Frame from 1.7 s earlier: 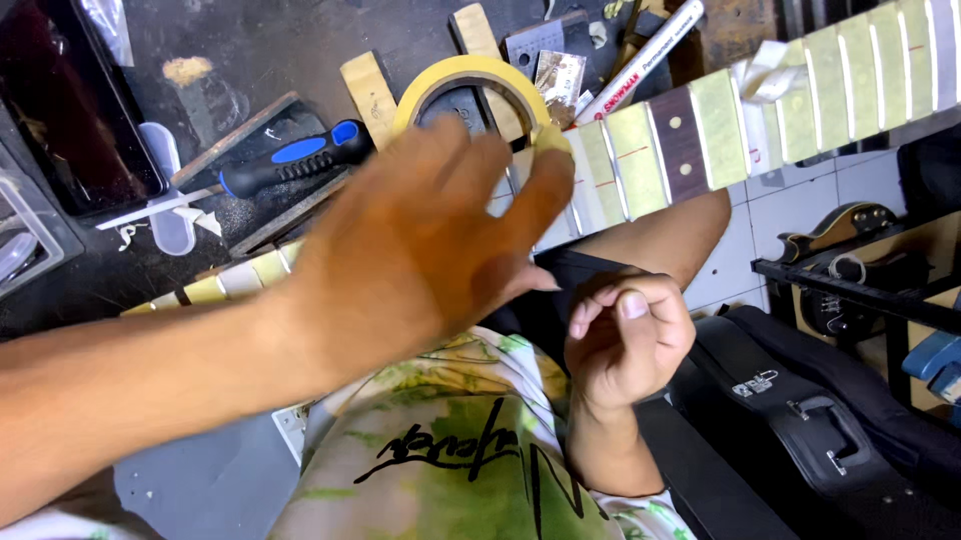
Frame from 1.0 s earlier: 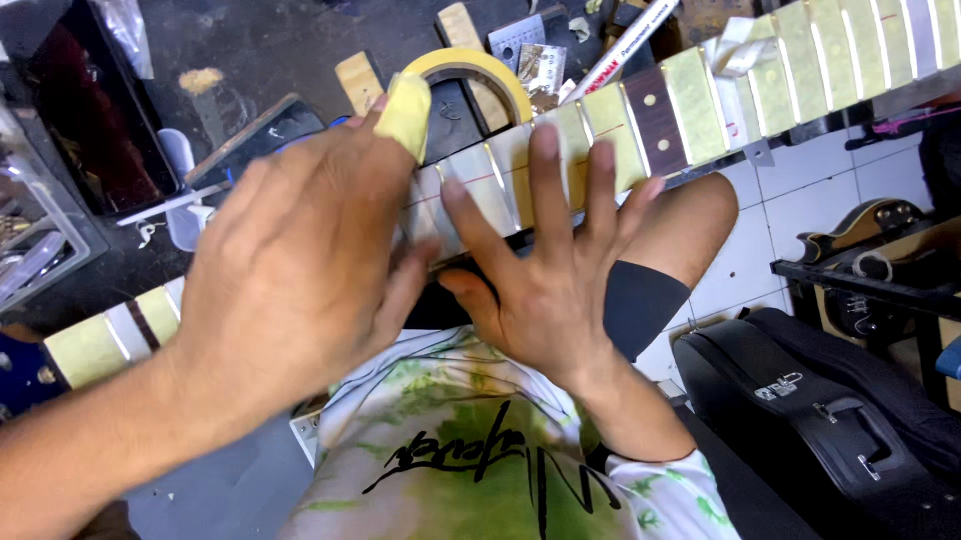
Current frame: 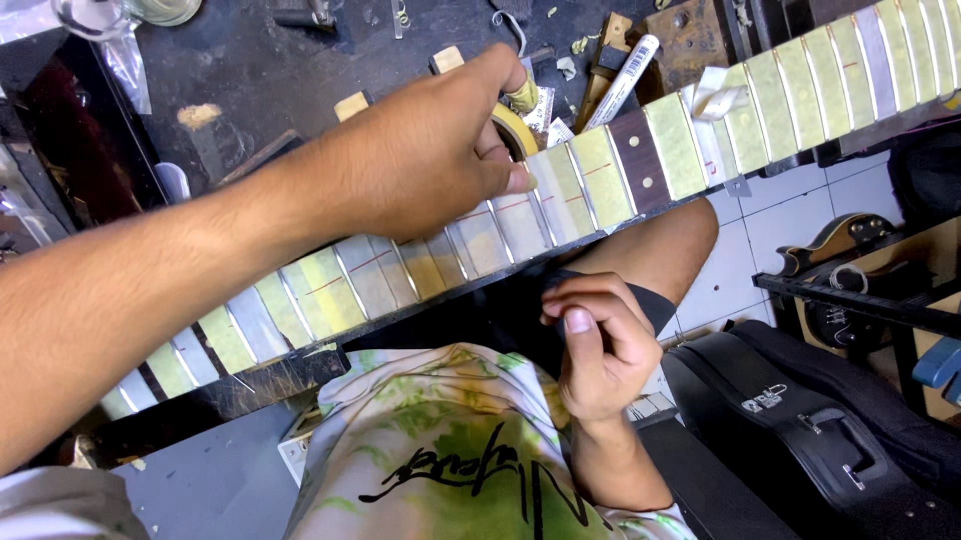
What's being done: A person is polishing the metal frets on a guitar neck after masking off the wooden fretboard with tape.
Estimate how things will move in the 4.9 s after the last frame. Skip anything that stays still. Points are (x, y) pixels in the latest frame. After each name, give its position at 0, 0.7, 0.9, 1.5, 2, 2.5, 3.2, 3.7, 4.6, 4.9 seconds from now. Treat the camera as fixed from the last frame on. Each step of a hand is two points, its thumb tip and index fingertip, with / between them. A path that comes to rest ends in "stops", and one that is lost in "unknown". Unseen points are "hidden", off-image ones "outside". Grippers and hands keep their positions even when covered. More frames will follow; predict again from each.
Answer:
narrow strip of masking tape: (486, 240) hidden hidden hidden hidden hidden (436, 20) (568, 260) (597, 233) (592, 233)
wide strip of masking tape with red line: (478, 241) hidden hidden hidden hidden hidden (427, 20) (575, 249) (593, 230) (587, 230)
left hand: (531, 178)/(520, 98) (533, 246)/(531, 137) (535, 242)/(536, 127) (541, 241)/(528, 118) (566, 314)/(566, 305) (512, 239)/(577, 181) (437, 5)/(432, 59) (606, 218)/(550, 128) (539, 268)/(518, 148) (555, 291)/(544, 154)
right hand: (577, 307)/(549, 311) (549, 273)/(530, 251) (549, 268)/(536, 256) (548, 247)/(546, 261) (558, 278)/(561, 293) (628, 298)/(616, 303) (619, 317)/(613, 301) (562, 289)/(567, 283) (608, 263)/(601, 275) (606, 259)/(601, 272)

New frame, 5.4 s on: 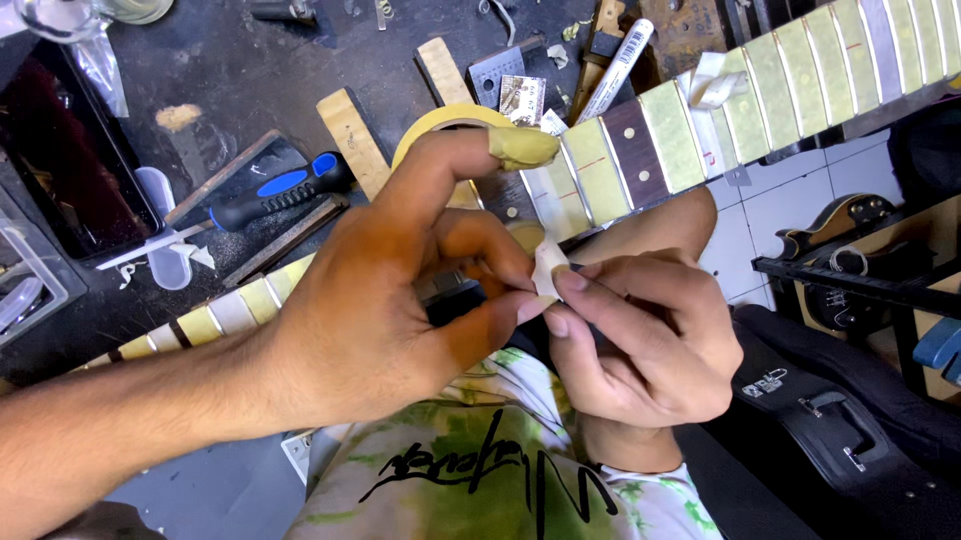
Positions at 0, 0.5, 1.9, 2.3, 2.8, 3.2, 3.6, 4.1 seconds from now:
narrow strip of masking tape: (547, 273) (543, 289) (813, 223) (675, 238) (659, 278) (563, 254) (523, 217) (529, 218)
wide strip of masking tape with red line: (541, 270) (524, 290) (543, 283) (577, 272) (524, 429) (502, 326) (495, 213) (491, 173)
left hand: (533, 309)/(522, 164) (517, 328)/(552, 182) (510, 313)/(537, 202) (568, 300)/(523, 163) (511, 459)/(568, 339) (497, 367)/(494, 256) (505, 230)/(469, 188) (506, 179)/(495, 173)
right hand: (552, 306)/(575, 279) (578, 297)/(574, 293) (864, 214)/(840, 196) (703, 236)/(728, 220) (615, 288)/(689, 227) (583, 267)/(605, 265) (528, 262)/(543, 267) (544, 258)/(544, 266)

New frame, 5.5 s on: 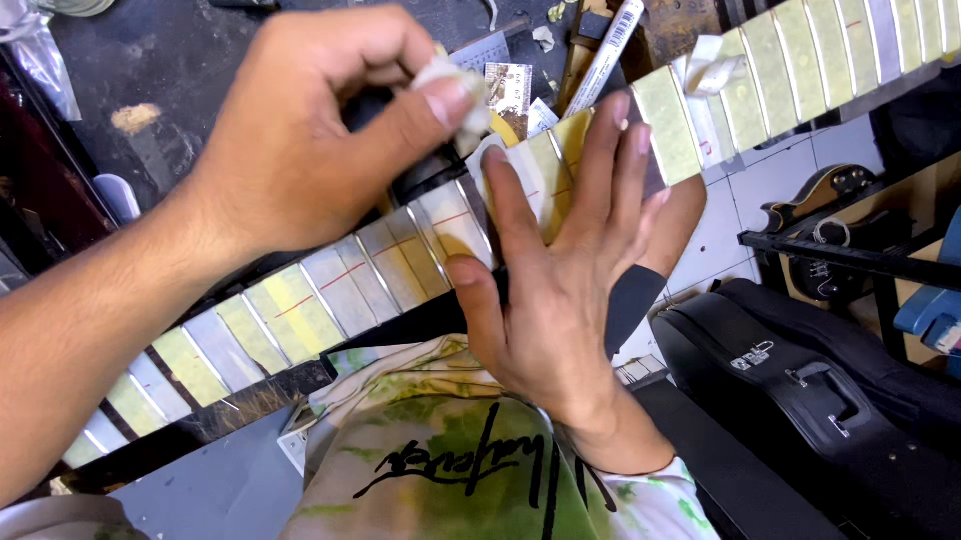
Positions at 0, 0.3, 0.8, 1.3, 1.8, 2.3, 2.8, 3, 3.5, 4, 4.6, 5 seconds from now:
wide strip of masking tape with red line: (455, 96) (446, 93) (445, 98) (452, 106) (503, 177) (531, 213) (528, 243) (559, 266) (543, 246) (499, 206) stops
left hand: (468, 88)/(451, 119) (458, 72)/(430, 117) (462, 88)/(437, 114) (467, 83)/(424, 111) (524, 199)/(477, 136) (530, 239)/(530, 150) (488, 259)/(570, 246) (519, 300)/(536, 245) (529, 238)/(524, 153) (457, 143)/(472, 115) (444, 154)/(469, 94) (449, 153)/(469, 92)
right hand: (456, 262)/(491, 146) (506, 335)/(521, 228) (527, 348)/(533, 248) (450, 274)/(472, 145) (546, 322)/(545, 232) (507, 303)/(607, 189) (545, 256)/(574, 254) (549, 272)/(564, 267) (562, 265)/(569, 246) (527, 268)/(537, 236) (537, 271)/(507, 276) (568, 307)/(526, 314)

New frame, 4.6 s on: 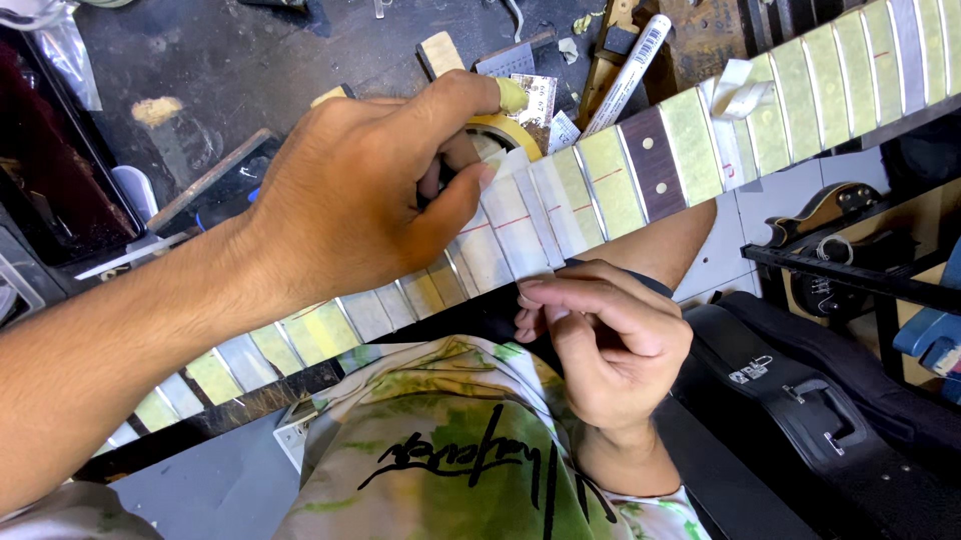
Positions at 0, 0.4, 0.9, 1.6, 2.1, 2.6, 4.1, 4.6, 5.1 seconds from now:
steel utility knife blade: (749, 186) (749, 186) hidden hidden hidden hidden (770, 222) (546, 244) (520, 242)
left hand: (466, 168)/(494, 111) (470, 166)/(494, 109) (469, 161)/(493, 111) (474, 157)/(475, 86) (482, 169)/(480, 87) (492, 165)/(470, 77) (480, 164)/(468, 98) stops
right hand: (552, 288)/(522, 291) (580, 324)/(539, 329) (505, 360)/(503, 230) (492, 288)/(484, 166) (883, 439)/(673, 239) (889, 123)/outside (792, 237)/(805, 201) (552, 280)/(569, 234) (531, 275)/(538, 229)

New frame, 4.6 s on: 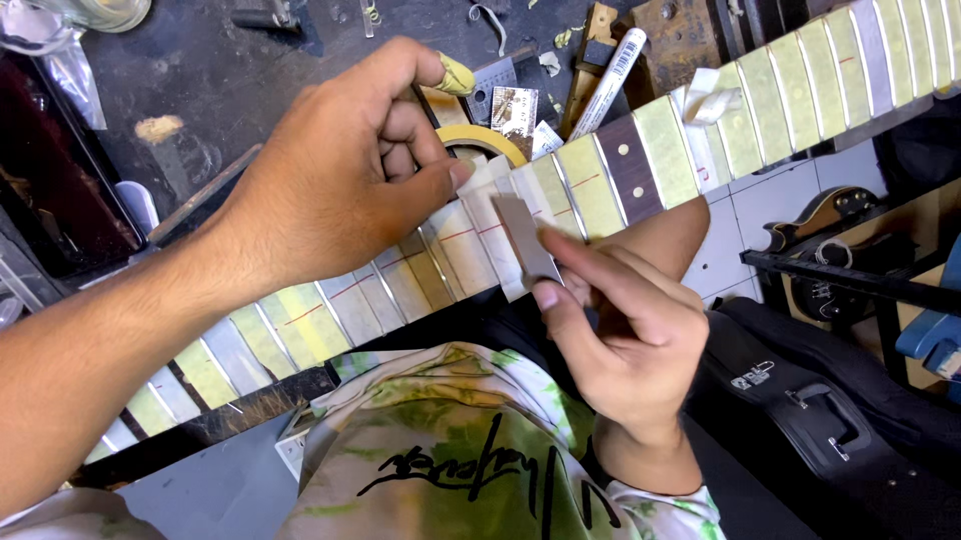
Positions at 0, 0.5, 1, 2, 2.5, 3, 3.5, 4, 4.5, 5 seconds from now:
steel utility knife blade: (527, 245) (504, 244) (495, 235) (601, 342) (579, 327) (587, 333) (544, 235) (518, 221) (515, 229) (549, 299)
left hand: (464, 171)/(452, 100) (461, 171)/(450, 107) (459, 168)/(446, 101) (467, 263)/(537, 284) (522, 285)/(553, 305) (454, 218)/(500, 227) (332, 49)/(316, 48) (339, 130)/(341, 109) (345, 139)/(353, 109) (373, 169)/(379, 138)
right hand: (536, 280)/(551, 236) (515, 276)/(521, 231) (529, 264)/(503, 231) (630, 360)/(626, 335) (593, 335)/(585, 317) (609, 343)/(607, 318) (571, 280)/(575, 255) (543, 269)/(533, 243) (522, 287)/(526, 258) (563, 361)/(559, 325)

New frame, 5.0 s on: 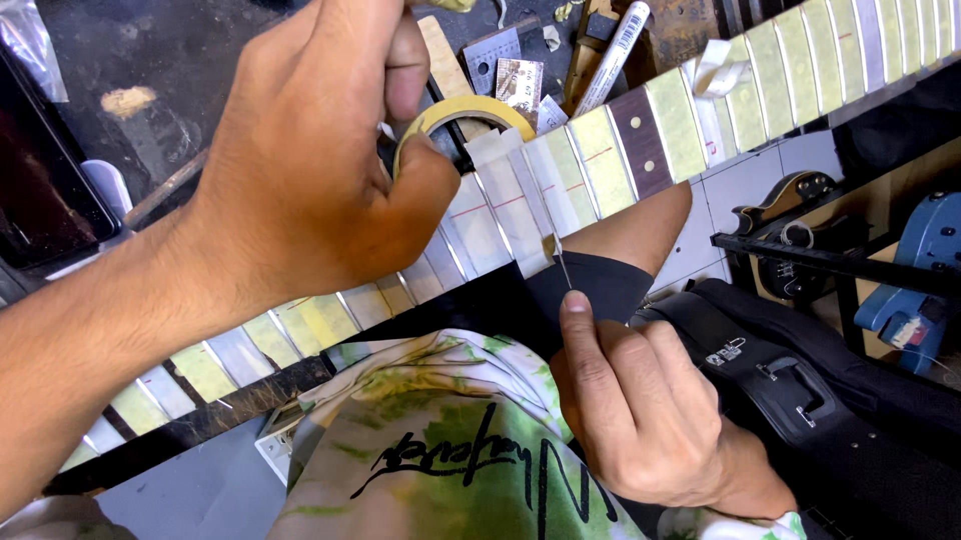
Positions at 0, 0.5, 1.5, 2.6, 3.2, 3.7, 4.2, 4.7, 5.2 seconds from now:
steel utility knife blade: (563, 273) (622, 294) (667, 303) (678, 268) (712, 171) (702, 179) (702, 179) hidden hidden
left hand: (382, 137)/(393, 99) (530, 261)/(573, 230) (575, 220)/(610, 248) (542, 167)/(527, 105) (455, 66)/(469, 36) (347, 98)/outside (273, 102)/(252, 43) (343, 106)/(331, 84) (487, 265)/(499, 264)
right hand: (579, 335)/(575, 299) (645, 333)/(642, 316) (684, 331)/(688, 320) (692, 287)/(699, 269) (710, 175)/(724, 161) (719, 189)/(724, 161) (553, 308)/(570, 225) (523, 251)/(524, 131) (594, 263)/(565, 146)

